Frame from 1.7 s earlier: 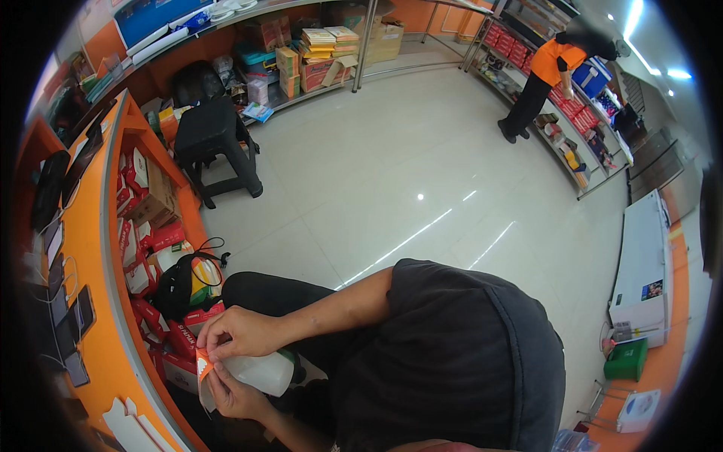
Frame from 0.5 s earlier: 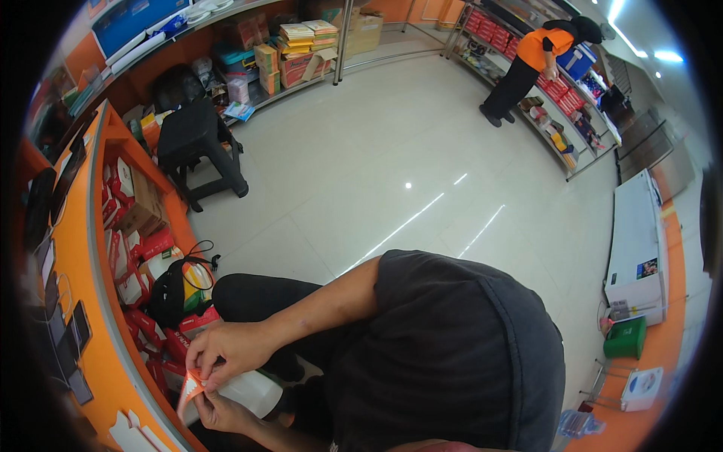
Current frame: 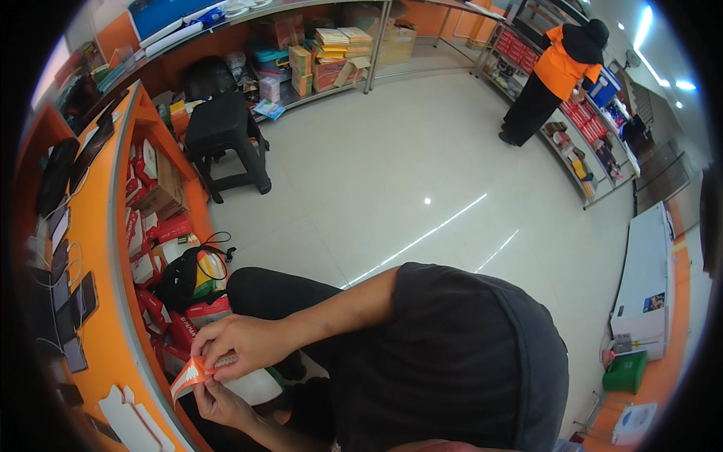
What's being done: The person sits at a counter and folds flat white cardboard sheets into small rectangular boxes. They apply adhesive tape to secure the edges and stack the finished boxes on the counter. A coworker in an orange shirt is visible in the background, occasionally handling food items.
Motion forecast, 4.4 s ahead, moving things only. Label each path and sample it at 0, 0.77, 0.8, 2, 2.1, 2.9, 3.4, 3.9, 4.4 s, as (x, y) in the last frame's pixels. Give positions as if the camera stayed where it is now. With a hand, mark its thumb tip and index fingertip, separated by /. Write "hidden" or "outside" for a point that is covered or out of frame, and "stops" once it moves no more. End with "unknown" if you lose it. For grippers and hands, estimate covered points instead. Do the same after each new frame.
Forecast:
yellow, green and white cardboard box: (229, 382) (190, 385) (190, 385) (222, 347) (236, 318) (228, 349) (222, 334) (223, 334) (227, 341)
left hand: (205, 377)/(196, 364) (200, 384)/(188, 376) (200, 385)/(188, 376) (294, 394)/(275, 362) (285, 410)/(261, 375) (208, 374)/(213, 371) (213, 373)/(214, 364) stops
right hand: (224, 377)/(217, 370) (219, 393)/(203, 388) (218, 393)/(204, 388) (190, 323)/(186, 317) (198, 339)/(195, 333) (227, 370)/(222, 364) stops

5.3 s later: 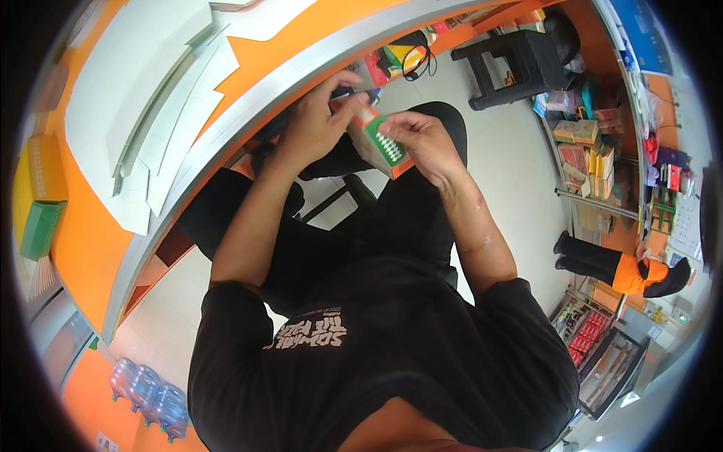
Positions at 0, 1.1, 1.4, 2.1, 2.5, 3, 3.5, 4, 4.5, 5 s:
yellow, green and white cardboard box: (382, 141) (369, 166) (383, 167) (417, 191) (420, 240) hidden hidden hidden (27, 244) (34, 239)
stack of nested cardboard boxes: (36, 209) (36, 209) (36, 209) (36, 209) (36, 209) (36, 209) (36, 209) (36, 209) (55, 220) (60, 226)
left hand: (367, 102)/(362, 93) (357, 85)/(354, 98) (368, 86)/(376, 100) (418, 131)/(408, 143) (225, 299)/(371, 187) unknown
right hand: (384, 126)/(378, 123) (407, 91)/(390, 103) (413, 90)/(402, 110) (488, 118)/(435, 115) (514, 228)/(430, 132) unknown

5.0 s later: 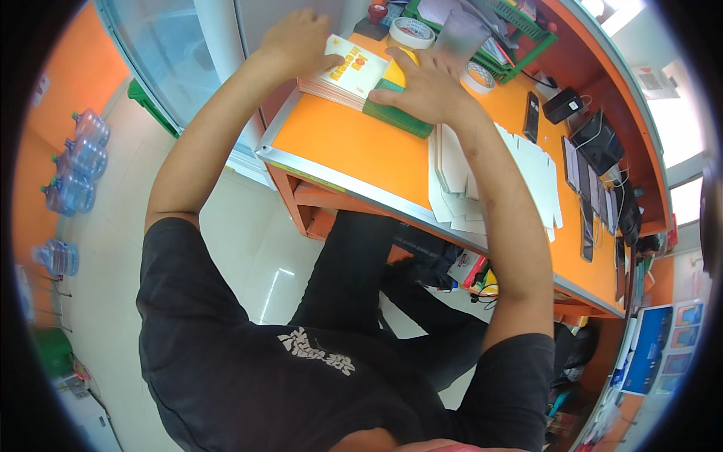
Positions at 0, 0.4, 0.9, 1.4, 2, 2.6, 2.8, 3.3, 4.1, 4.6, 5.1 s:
yellow, green and white cardboard box: (378, 77) (383, 83) (389, 76) (392, 79) (408, 80) (408, 80) (408, 80) hidden hidden hidden hidden
stack of nested cardboard boxes: (368, 103) (374, 106) (379, 101) (381, 103) (407, 105) (407, 105) (407, 105) hidden hidden hidden hidden
flat white cardboard box sheet: (472, 167) (472, 167) (472, 167) (472, 167) (472, 167) (491, 155) (502, 158) (593, 249) (540, 420) (527, 424) (516, 401)
left hand: (341, 55)/(326, 26) (364, 79)/(372, 60) (378, 69)/(380, 55) (370, 74)/(377, 61) (364, 61)/(373, 43) (464, 163)/(440, 146) (464, 161)/(448, 149) (523, 194)/(524, 156) (559, 405)/(564, 392) (515, 413)/(527, 420) (517, 383)/(520, 386)
right hand: (375, 100)/(394, 49) (380, 80)/(401, 44) (380, 71)/(407, 43) (380, 64)/(408, 39) (533, 107)/(538, 106) (542, 184)/(548, 195) (553, 188)/(558, 181) (597, 358)/(607, 344) outside outside (505, 432)/(508, 430)

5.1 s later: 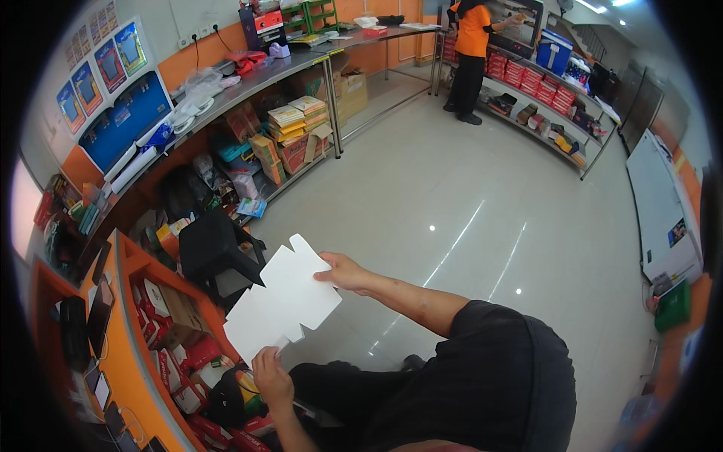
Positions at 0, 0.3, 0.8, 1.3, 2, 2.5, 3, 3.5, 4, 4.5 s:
flat white cardboard box sheet: (282, 299) (287, 312) (375, 293) (436, 207) (480, 123) (491, 83) (524, 76) (530, 68) (525, 64) (522, 61)
left hand: (278, 356)/(275, 348) (280, 353)/(279, 350) (330, 321)/(330, 323) (402, 188)/(397, 198) (473, 113)/(469, 120) (486, 78)/(484, 84) (513, 68)/(512, 71) (524, 60)/(522, 64) (519, 57)/(518, 60) (516, 53)/(514, 57)
right hand: (316, 275)/(310, 267) (301, 290)/(298, 282) (413, 270)/(410, 264) (475, 209)/(468, 213) (505, 111)/(501, 121) (513, 75)/(510, 80) (533, 69)/(531, 74) (540, 63)/(539, 68) (534, 59)/(534, 62) (529, 58)/(529, 60)

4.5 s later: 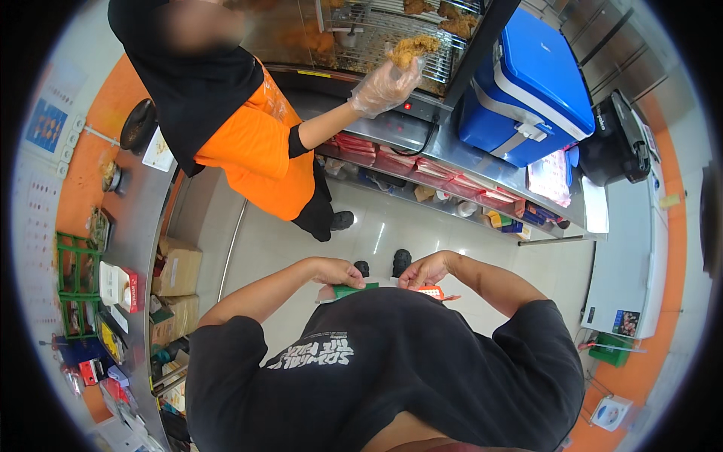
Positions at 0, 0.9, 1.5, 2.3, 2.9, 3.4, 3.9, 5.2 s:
flat white cardboard box sheet: (386, 288) (391, 282) (385, 280) (384, 286) (401, 293) (400, 282) (391, 274) (374, 281)
left hand: (366, 288)/(361, 292) (377, 275)/(377, 280) (368, 275)/(371, 280) (371, 285)/(369, 287) (387, 296)/(390, 299) (386, 288)/(390, 292) (376, 278)/(382, 280) (364, 278)/(365, 284)
right hand: (408, 291)/(406, 294) (418, 283)/(408, 275) (393, 285)/(391, 283) (387, 286)/(379, 278) (464, 42)/(465, 25) (439, 22)/(440, 27) (391, 247)/(386, 232) (386, 284)/(383, 278)

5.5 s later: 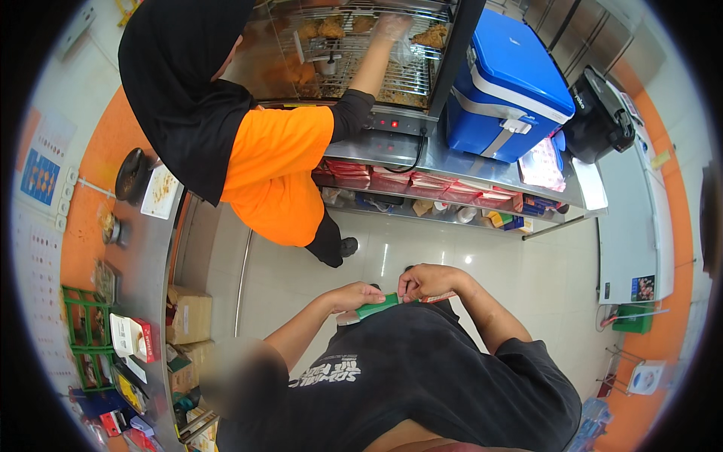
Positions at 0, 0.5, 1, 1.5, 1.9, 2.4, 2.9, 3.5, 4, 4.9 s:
left hand: (385, 298)/(387, 303) (387, 300)/(389, 303) (389, 301)/(389, 305) (389, 301)/(389, 306) (391, 298)/(390, 296) (381, 292)/(381, 298) (378, 300)/(379, 304) (346, 309)/(351, 305) (348, 310)/(345, 307) (353, 320)/(350, 316)
right hand: (406, 301)/(403, 295) (408, 301)/(405, 294) (407, 302)/(401, 286) (406, 301)/(398, 289) (401, 299)/(393, 292) (391, 295)/(399, 295) (389, 301)/(392, 297) stops

